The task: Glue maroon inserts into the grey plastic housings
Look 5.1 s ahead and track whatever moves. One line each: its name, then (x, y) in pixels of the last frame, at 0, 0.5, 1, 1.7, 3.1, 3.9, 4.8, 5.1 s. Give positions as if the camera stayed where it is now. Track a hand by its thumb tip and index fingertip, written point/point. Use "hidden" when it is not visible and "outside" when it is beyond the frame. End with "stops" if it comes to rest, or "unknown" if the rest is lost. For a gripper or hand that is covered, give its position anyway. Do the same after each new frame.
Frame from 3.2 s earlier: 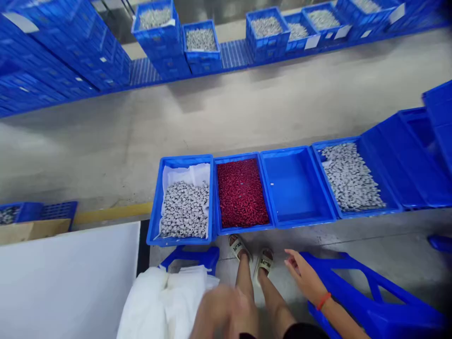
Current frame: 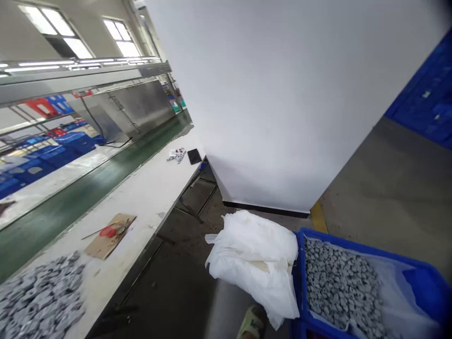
handful of maroon inserts: hidden (257, 189) (162, 178) (153, 180) hidden hidden hidden hidden

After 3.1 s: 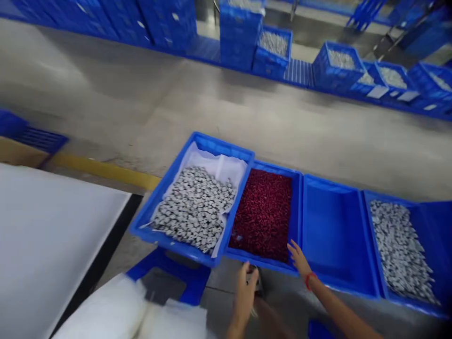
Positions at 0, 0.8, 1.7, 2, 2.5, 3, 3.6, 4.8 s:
handful of maroon inserts: hidden (258, 230) (288, 235) (285, 255) hidden hidden hidden hidden
left hand: (252, 266)/(249, 262) (255, 222)/(255, 223) (279, 231)/(279, 226) (268, 249)/(270, 240) unknown
right hand: (287, 240)/(288, 240) (259, 218)/(259, 219) (294, 231)/(290, 229) (293, 246)/(287, 237) unknown

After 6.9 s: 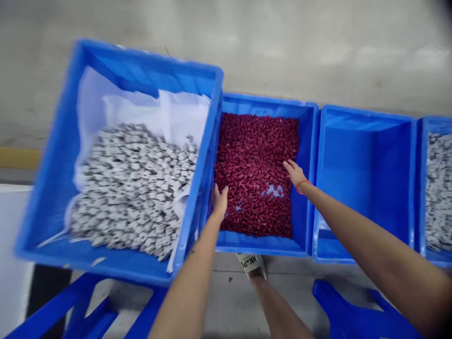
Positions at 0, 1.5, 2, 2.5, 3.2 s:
left hand: (227, 187)/(221, 184) (248, 284)/(254, 252) unknown
right hand: (285, 162)/(288, 159) (290, 288)/(282, 235) unknown

